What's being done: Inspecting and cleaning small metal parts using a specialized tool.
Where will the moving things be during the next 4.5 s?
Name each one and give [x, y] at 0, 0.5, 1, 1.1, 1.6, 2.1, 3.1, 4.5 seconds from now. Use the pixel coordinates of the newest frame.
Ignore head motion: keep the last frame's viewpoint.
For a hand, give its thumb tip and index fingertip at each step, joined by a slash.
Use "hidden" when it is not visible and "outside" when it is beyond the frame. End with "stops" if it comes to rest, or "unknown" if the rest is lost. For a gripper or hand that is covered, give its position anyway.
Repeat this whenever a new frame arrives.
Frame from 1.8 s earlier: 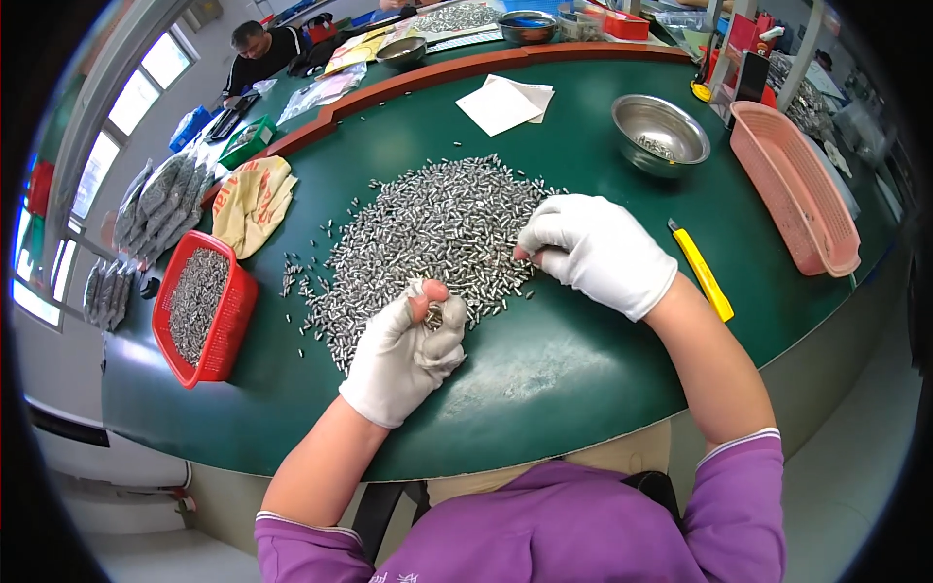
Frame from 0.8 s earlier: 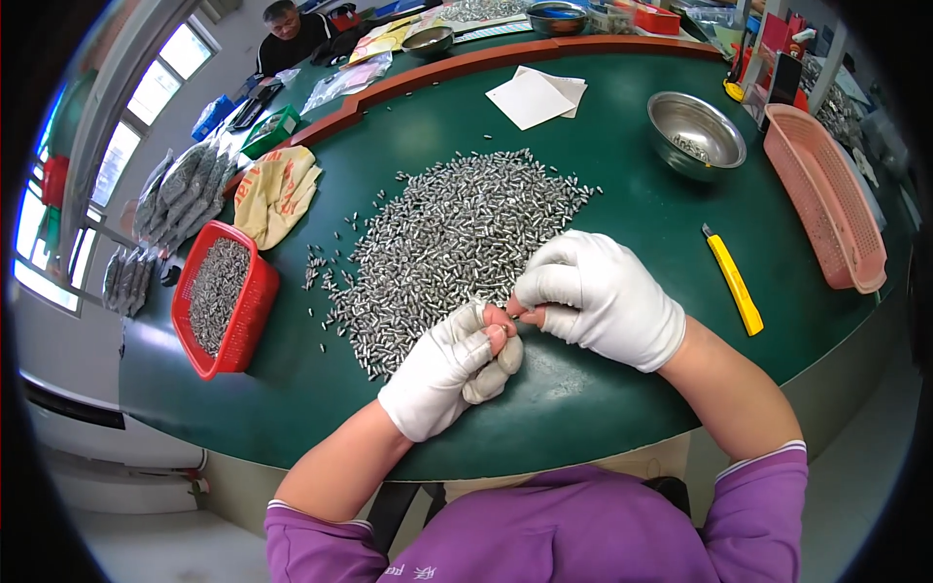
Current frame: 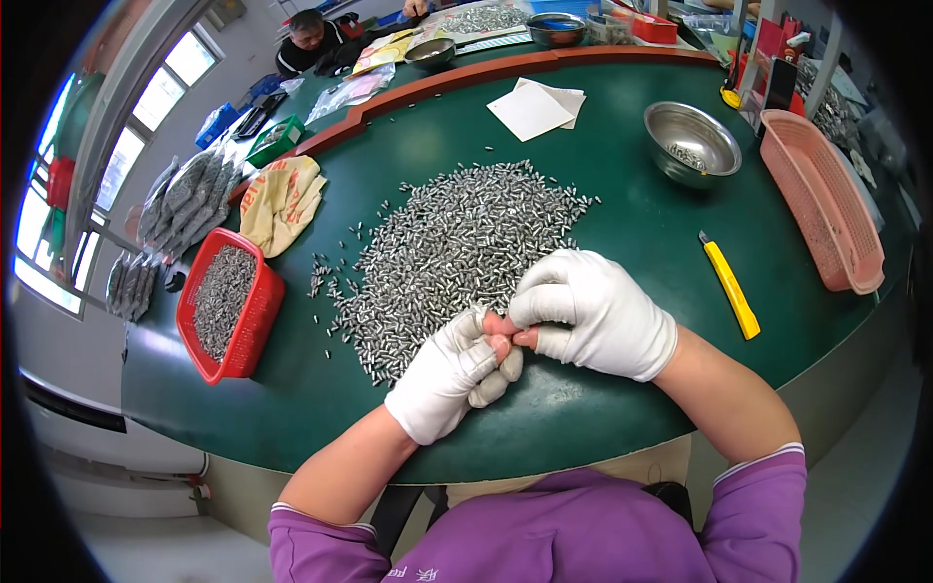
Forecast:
yellow utility knife: [730, 284] [730, 284] [737, 284] [692, 348] [588, 421] [581, 417] [589, 418] [725, 276]
small metal pin: [510, 337] [510, 335] [526, 362] [529, 366] [542, 387] [541, 385] hidden hidden
left hand: [500, 335]/[506, 335] [505, 333]/[512, 344] [537, 392]/[533, 382] [533, 395]/[530, 384] [532, 393]/[527, 385] [532, 390]/[527, 389] [528, 386]/[522, 383] [465, 359]/[463, 347]
right hand: [524, 340]/[517, 321] [590, 217]/[598, 208] [731, 305]/[737, 290] [696, 373]/[697, 337] [605, 465]/[598, 408] [591, 463]/[589, 403] [621, 437]/[600, 387] [483, 307]/[478, 291]

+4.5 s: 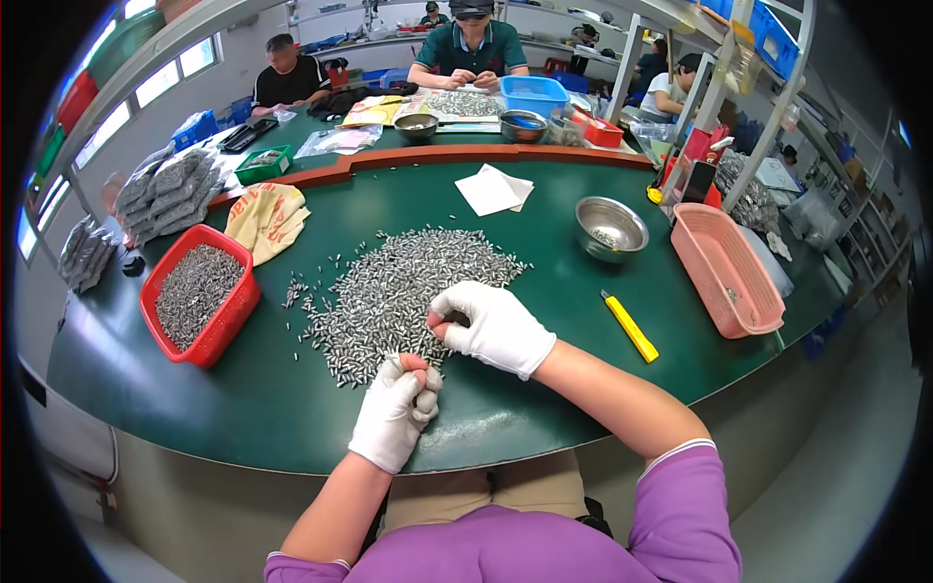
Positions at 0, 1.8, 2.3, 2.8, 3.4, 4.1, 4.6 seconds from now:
left hand: [420, 371]/[419, 362] [429, 362]/[438, 368] [435, 369]/[440, 365] [444, 371]/[445, 375] [440, 371]/[445, 368] [447, 373]/[444, 374] [448, 375]/[449, 382]
right hand: [439, 331]/[436, 318] [480, 338]/[478, 331] [474, 351]/[475, 344] [457, 371]/[455, 357] [477, 352]/[476, 346] [459, 375]/[457, 362] [466, 369]/[467, 359]

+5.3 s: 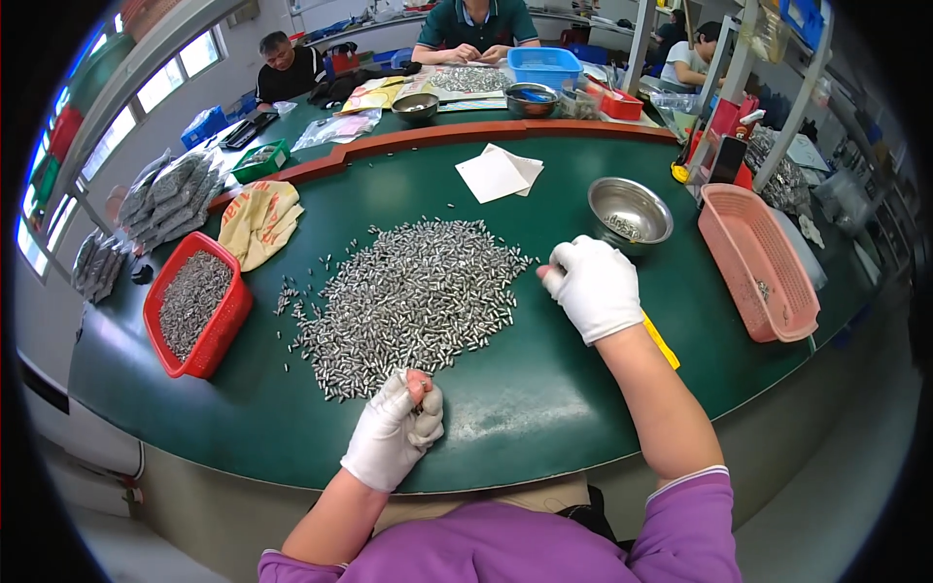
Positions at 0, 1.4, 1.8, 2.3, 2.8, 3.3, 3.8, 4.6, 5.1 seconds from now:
yellow utility knife: [655, 335] [641, 318] [651, 336] [477, 469] [464, 472] [463, 471] [464, 475] [467, 478] [484, 449]
left hand: [413, 382]/[420, 388] [343, 417]/[339, 413] [427, 450]/[425, 441] [423, 455]/[416, 450] [419, 456]/[410, 456] [418, 455]/[403, 452] [424, 460]/[407, 458] [424, 463]/[406, 450] [415, 456]/[404, 451]
right hand: [546, 271]/[561, 267] [620, 322]/[638, 298] [648, 360]/[649, 351] [509, 508]/[486, 460] [496, 517]/[471, 463] [503, 509]/[470, 463] [505, 510]/[473, 465] [511, 515]/[474, 470] [532, 484]/[499, 436]

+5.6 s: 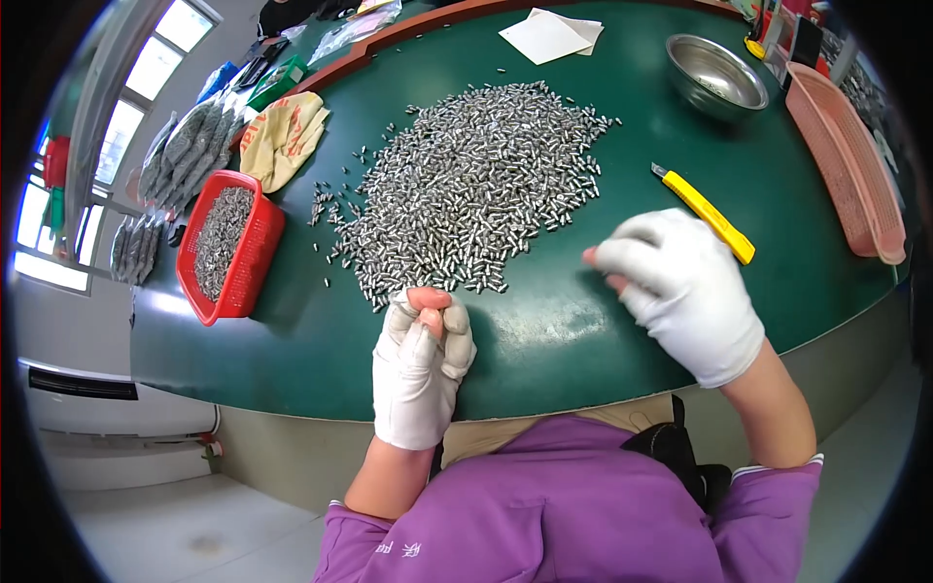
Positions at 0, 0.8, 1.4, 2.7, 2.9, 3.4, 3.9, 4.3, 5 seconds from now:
small metal pin: hidden hidden hidden [490, 315] [486, 317] [407, 328] [473, 339] [490, 327] [487, 333]
left hand: [426, 317]/[440, 302] [426, 322]/[440, 299] [490, 318]/[485, 304] [486, 320]/[486, 322] [484, 319]/[482, 316] [408, 327]/[412, 328] [467, 342]/[459, 339] [482, 337]/[476, 334] [479, 339]/[471, 337]
right hand: [624, 280]/[612, 261] [532, 283]/[524, 277] [518, 294]/[519, 275] [507, 318]/[512, 298] [511, 291]/[518, 278] [543, 320]/[544, 309] [774, 373]/[764, 362] [581, 352]/[556, 320] [600, 411]/[595, 345]

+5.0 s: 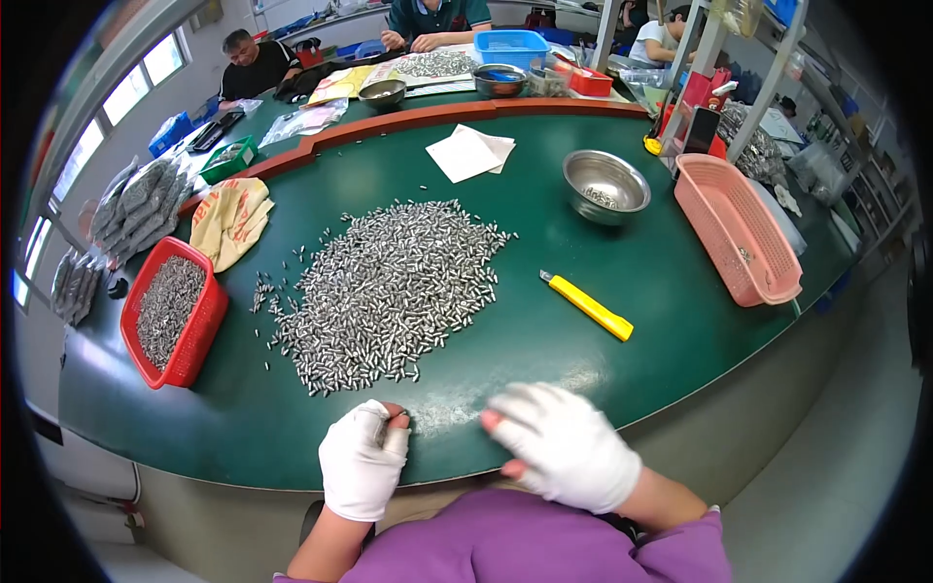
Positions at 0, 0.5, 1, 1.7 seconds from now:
yellow utility knife: [588, 305] [588, 305] [585, 300] [479, 457]
small metal pin: [405, 415] [394, 415] [419, 421] [419, 433]
left hand: [398, 421]/[392, 419] [393, 421]/[385, 419] [413, 426]/[409, 422] [411, 442]/[407, 436]
right hand: [509, 470]/[496, 416] [701, 420]/[724, 386] [594, 320]/[605, 291] [512, 500]/[492, 443]

